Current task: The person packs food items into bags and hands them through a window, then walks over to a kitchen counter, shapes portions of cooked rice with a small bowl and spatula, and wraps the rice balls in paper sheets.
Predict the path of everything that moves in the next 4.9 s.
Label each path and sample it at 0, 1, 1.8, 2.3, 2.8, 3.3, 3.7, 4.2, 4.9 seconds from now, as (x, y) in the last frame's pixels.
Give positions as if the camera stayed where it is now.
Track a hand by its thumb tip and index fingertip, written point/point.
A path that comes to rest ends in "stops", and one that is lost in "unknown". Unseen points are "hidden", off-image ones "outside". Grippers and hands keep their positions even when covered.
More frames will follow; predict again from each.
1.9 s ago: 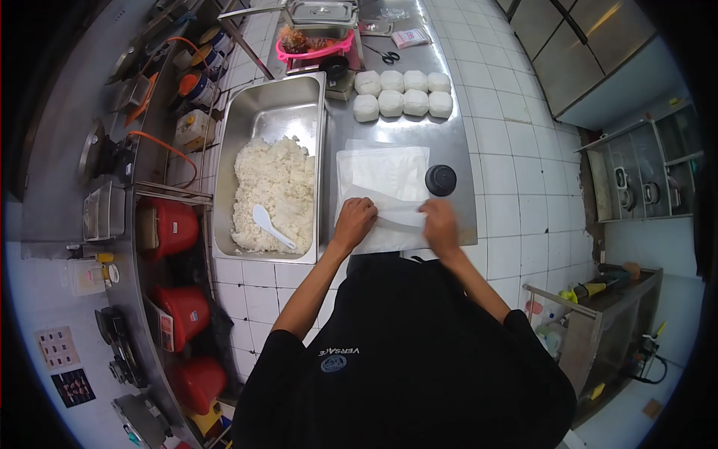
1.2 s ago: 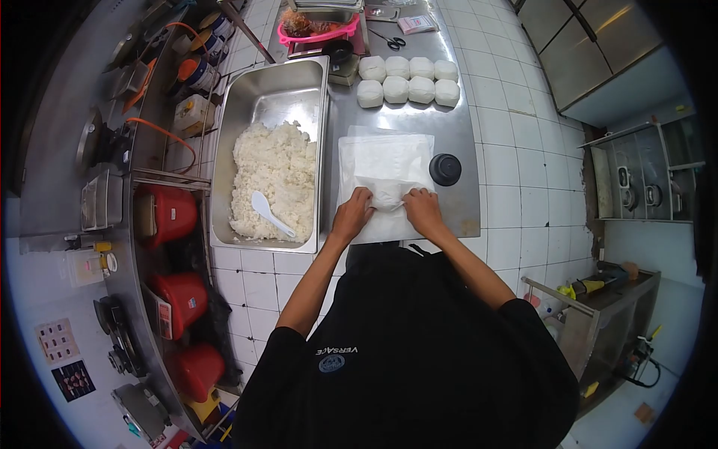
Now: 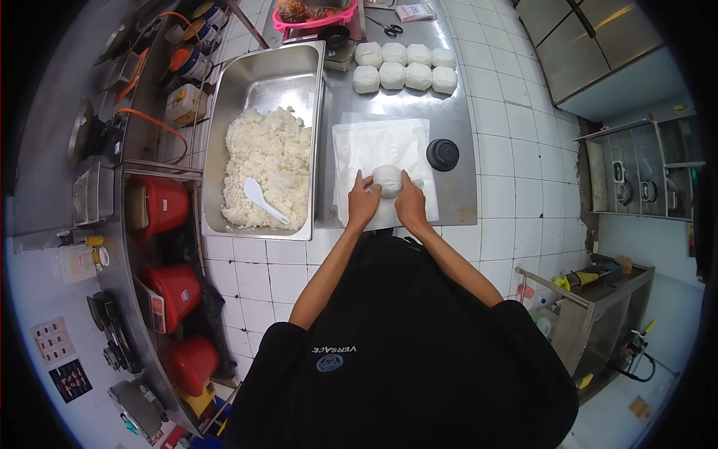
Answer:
small black bowl: (443, 155) (443, 155) (443, 155) (443, 155) (439, 155) (442, 147) (318, 150) (198, 238) (183, 204)
white rice spatula: (263, 199) (263, 199) (263, 199) (263, 199) (263, 199) (263, 199) (263, 199) (263, 199) (246, 174)
paper-wrapped rice ball: (387, 181) (382, 175) (382, 49) (379, 56) stops
left hand: (379, 183)/(363, 169) (372, 155)/(372, 162) (432, 182)/(452, 137) (419, 193)/(436, 204) (356, 128)/(376, 107) (316, 304)/(321, 300) (305, 289)/(316, 288) (218, 250)/(171, 222) (193, 207)/(175, 205)
right hand: (404, 191)/(404, 169) (407, 162)/(394, 159) (383, 44)/(403, 45) (407, 68)/(414, 66) (434, 166)/(453, 140) (435, 148)/(454, 141) (311, 160)/(321, 130) (195, 206)/(204, 226) (247, 176)/(252, 171)

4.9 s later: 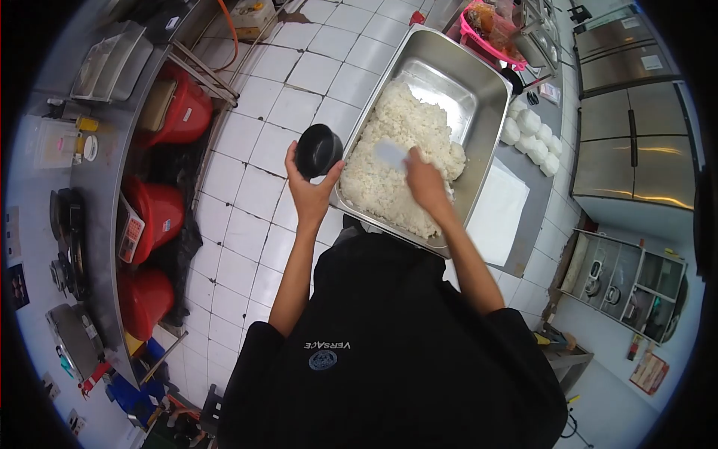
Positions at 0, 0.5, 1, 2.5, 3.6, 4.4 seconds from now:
small black bowl: (317, 150) (330, 148) (330, 150) (381, 161) (348, 161) (394, 157)
white rice spatula: (394, 155) (389, 164) (384, 174) (409, 142) (389, 195) (399, 154)
left hand: (343, 165)/(296, 142) (354, 161)/(311, 136) (356, 161)/(311, 137) (394, 184)/(364, 139) (363, 182)/(332, 138) (400, 176)/(385, 129)
right hand: (407, 163)/(409, 159) (406, 152)/(413, 154) (382, 190)/(384, 193) (431, 176)/(434, 141) (394, 198)/(399, 198) (409, 204)/(409, 169)

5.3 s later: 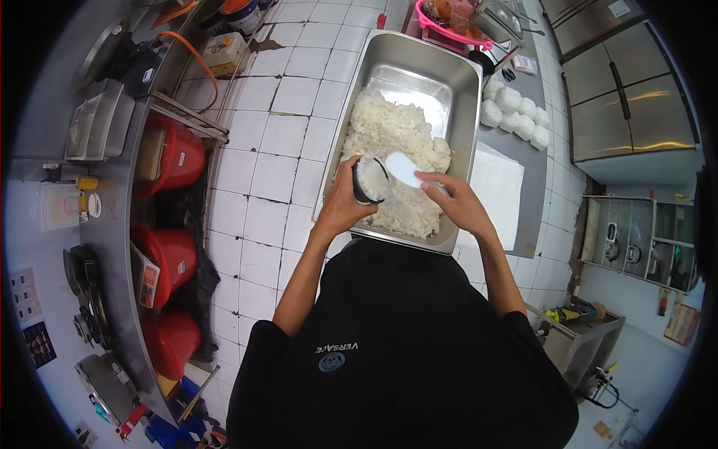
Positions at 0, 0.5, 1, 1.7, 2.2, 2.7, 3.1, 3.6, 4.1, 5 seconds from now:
small black bowl: (369, 180) (375, 188) (367, 174) (371, 175) (360, 193) (311, 184) (320, 188) (350, 175) (358, 186) (375, 195)
white rice spatula: (407, 172) (395, 168) (413, 172) (381, 194) (385, 178) (376, 193) (381, 207) (410, 163) (377, 174) (398, 174)
left hand: (375, 206)/(360, 157) (383, 214)/(370, 162) (385, 198)/(349, 157) (389, 206)/(357, 161) (373, 216)/(347, 171) (333, 201)/(292, 169) (341, 206)/(302, 169) (370, 198)/(333, 155) (374, 210)/(349, 158) (381, 219)/(366, 164)
right hand: (423, 188)/(416, 175) (414, 186)/(407, 172) (423, 196)/(415, 182) (408, 207)/(401, 189) (396, 208)/(388, 193) (388, 204)/(392, 193) (393, 216)/(386, 194) (421, 197)/(422, 163) (400, 194)/(392, 171) (419, 205)/(407, 190)

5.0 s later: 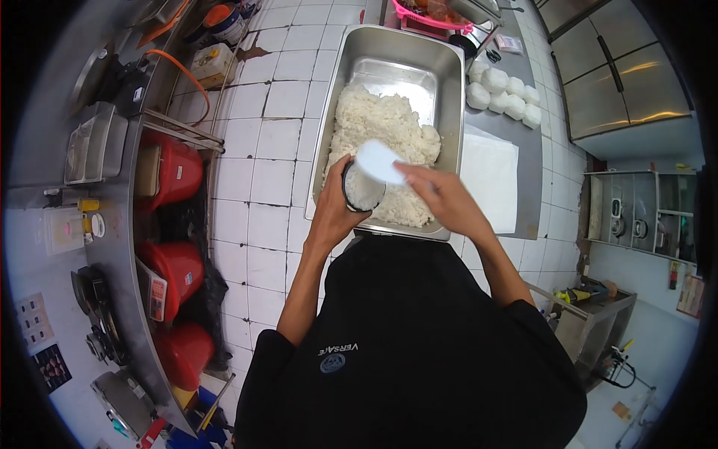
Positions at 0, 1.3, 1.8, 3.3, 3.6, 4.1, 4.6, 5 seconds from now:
small black bowl: (362, 186) (459, 215) (519, 184) (547, 184) (547, 184) (547, 184) (547, 184) (539, 185)
white rice spatula: (384, 164) (399, 180) (397, 195) stops
white wrapping paper sheet: (489, 181) (489, 181) (489, 181) (493, 183) (506, 182) (493, 179) (494, 184) (492, 189)
left hand: (370, 210)/(349, 156) (449, 212)/(391, 209) (499, 210)/(489, 193) (480, 208)/(473, 208) (512, 208)/(509, 202) (620, 334)/(623, 335) (619, 339)/(627, 334) (481, 231)/(490, 216)
right hand: (404, 191)/(392, 178) (444, 183)/(431, 173) (493, 188)/(497, 171) (508, 220)/(506, 218) (509, 218)/(509, 217) (506, 217)/(506, 216) (505, 228)/(503, 225) (522, 191)/(530, 171)

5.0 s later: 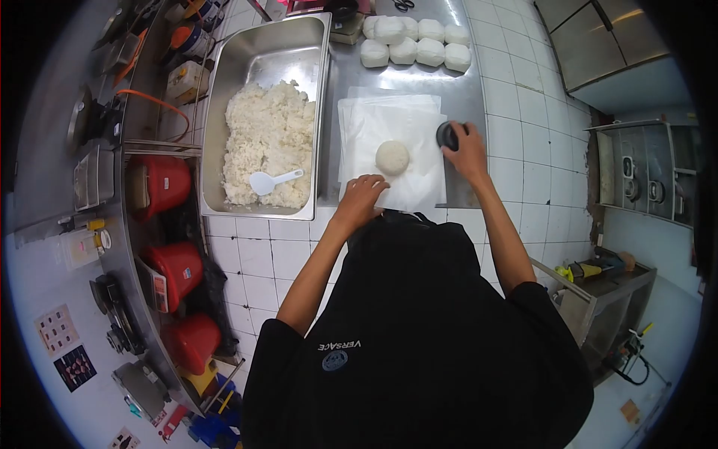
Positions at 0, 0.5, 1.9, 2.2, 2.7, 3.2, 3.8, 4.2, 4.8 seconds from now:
small black bowl: (450, 136) (465, 139) stops
molded rice ball: (392, 156) (392, 156) (393, 154) (392, 155) (397, 156) (394, 158) (395, 158) (394, 159) (396, 141)
left hand: (380, 204)/(387, 185) (376, 204)/(376, 200) (397, 168)/(399, 159) (395, 166)/(397, 156) (390, 163)/(397, 154) (381, 175)/(378, 166) (375, 143)/(375, 139) (380, 162)/(370, 144) (403, 140)/(370, 115)
right hand: (446, 149)/(451, 122) (410, 212)/(410, 194) (439, 134)/(437, 140) (407, 138)/(415, 129) (446, 157)/(436, 159) (415, 175)/(414, 164) (411, 152)/(407, 141) (415, 161)/(413, 157) (422, 134)/(416, 128)

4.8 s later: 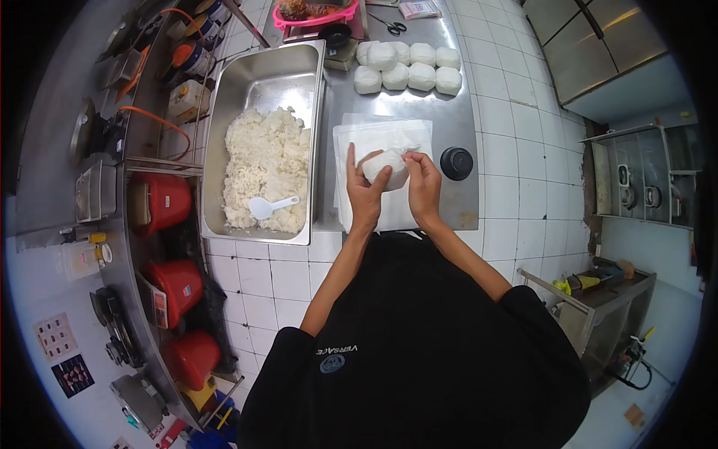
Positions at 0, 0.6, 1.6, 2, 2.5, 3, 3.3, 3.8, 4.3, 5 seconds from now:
small black bowl: (455, 163) (455, 163) (455, 163) (455, 163) (407, 140) (184, 239) (173, 225) (188, 201) (188, 200) (212, 187)
white rice spatula: (269, 207) (269, 207) (269, 207) (269, 207) (269, 207) (265, 206) (257, 218) (275, 192) (261, 187) (239, 181)
molded rice ball: (386, 169) (378, 165) (387, 32) (380, 32) stops
white wrapping paper sheet: (386, 169) (378, 165) (387, 32) (380, 32) stops
left hand: (392, 169)/(361, 144) (361, 141)/(367, 143) (363, 157)/(369, 158) (371, 156)/(377, 157) (390, 188)/(344, 135) (201, 245)/(172, 237) (187, 225)/(165, 224) (198, 202)/(180, 195) (198, 201)/(180, 196) (224, 202)/(203, 175)
right hand: (411, 162)/(405, 156) (384, 158)/(395, 146) (381, 27)/(398, 27) (416, 47)/(419, 36) (422, 116)/(410, 115) (283, 209)/(284, 195) (265, 227)/(265, 216) (276, 192)/(287, 194) (259, 209)/(272, 211) (228, 187)/(237, 186)

